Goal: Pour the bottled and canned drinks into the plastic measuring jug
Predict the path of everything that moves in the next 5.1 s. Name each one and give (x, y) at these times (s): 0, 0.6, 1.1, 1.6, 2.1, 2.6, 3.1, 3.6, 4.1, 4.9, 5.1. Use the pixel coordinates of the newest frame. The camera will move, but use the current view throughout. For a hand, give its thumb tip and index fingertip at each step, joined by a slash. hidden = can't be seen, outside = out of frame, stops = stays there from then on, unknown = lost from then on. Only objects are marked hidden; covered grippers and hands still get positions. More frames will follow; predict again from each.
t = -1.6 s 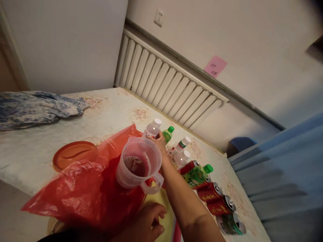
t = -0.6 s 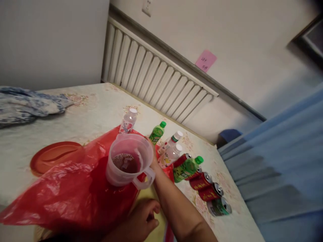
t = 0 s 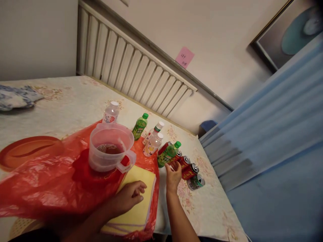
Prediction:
green tea bottle: (168, 155) (169, 154) (162, 177) (154, 186) (161, 181) (158, 145) (148, 135) (147, 128) (144, 125) stops
left hand: (141, 198)/(146, 190) (141, 198)/(147, 189) (145, 185)/(147, 171) (142, 183)/(145, 176) (140, 185)/(142, 182) (138, 188)/(142, 183) stops
right hand: (168, 162)/(175, 161) (162, 155)/(166, 153) (160, 185)/(162, 173) (158, 193)/(156, 180) (166, 189)/(163, 176) (166, 151)/(162, 137) (163, 132)/(154, 123) (157, 124)/(146, 119) (152, 122)/(141, 119) stops

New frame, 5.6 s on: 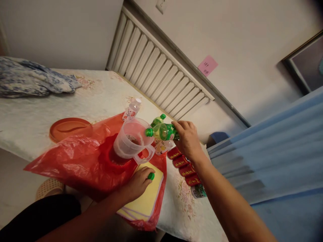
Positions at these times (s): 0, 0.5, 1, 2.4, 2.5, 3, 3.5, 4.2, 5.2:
green tea bottle: (167, 132) (171, 180) (165, 182) (163, 183) (163, 184) (164, 183) (164, 183) (170, 170) hidden
left hand: (148, 181)/(155, 175) (151, 177)/(154, 170) (151, 177)/(155, 171) (154, 174)/(156, 169) (154, 173)/(156, 169) (154, 174)/(156, 167) (155, 175)/(156, 165) (154, 176)/(154, 170) (147, 186)/(152, 179)
right hand: (177, 135)/(171, 123) (177, 190)/(173, 174) (168, 190)/(167, 176) (164, 195)/(164, 179) (164, 196)/(164, 179) (164, 196)/(164, 179) (164, 196)/(165, 179) (166, 178)/(167, 167) unknown

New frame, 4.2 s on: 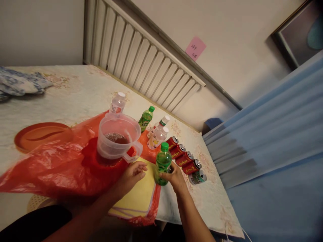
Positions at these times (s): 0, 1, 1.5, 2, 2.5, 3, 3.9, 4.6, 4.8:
green tea bottle: (163, 164) hidden hidden (130, 109) stops
clear bottle with yellow label: (157, 138) (157, 138) (157, 138) (157, 138) (157, 138) (147, 131) (135, 121) stops
left hand: (146, 173)/(146, 166) (140, 184)/(146, 175) (140, 189)/(147, 179) (141, 186)/(147, 177) (144, 183)/(148, 176) (144, 184)/(149, 177) (143, 181)/(147, 175) (145, 178)/(145, 177) (144, 179)/(145, 179)

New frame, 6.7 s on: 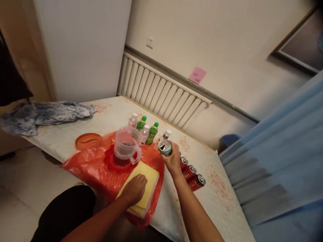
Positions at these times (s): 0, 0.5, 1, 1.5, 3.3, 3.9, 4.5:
teal green can: (166, 148) (148, 132) (144, 131) (141, 131) (151, 147) (145, 147) (145, 146)
right hand: (163, 152)/(168, 142) (150, 137)/(148, 125) (146, 133)/(141, 125) (141, 132)/(136, 127) (148, 150)/(152, 142) (141, 150)/(145, 143) (170, 175)/(173, 171)

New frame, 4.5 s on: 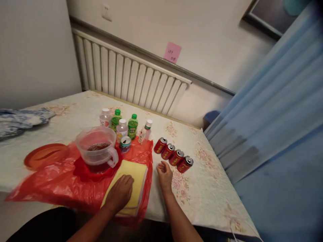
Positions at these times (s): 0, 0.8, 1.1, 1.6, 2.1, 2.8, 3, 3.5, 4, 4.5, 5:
red drink can: (185, 164) (185, 166) (185, 167) (161, 160) (128, 137) (114, 132) (112, 132) (109, 132) stops

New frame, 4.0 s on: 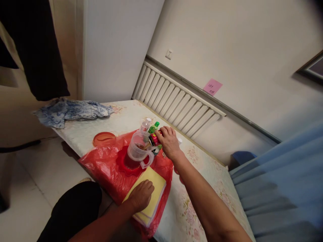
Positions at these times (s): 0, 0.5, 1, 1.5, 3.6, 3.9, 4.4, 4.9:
red drink can: (156, 138) (156, 138) (156, 138) (157, 140) (163, 153) (163, 153) (163, 153) hidden
red drink can: (201, 185) (201, 185) (201, 185) (201, 185) (200, 186) (199, 187) (181, 162) (160, 142)
right hand: (159, 137)/(155, 131) (159, 137)/(154, 131) (158, 137)/(154, 131) (162, 141)/(159, 132) (195, 185)/(200, 183) (194, 186)/(198, 184) (176, 167)/(182, 157) (164, 147)/(163, 135)

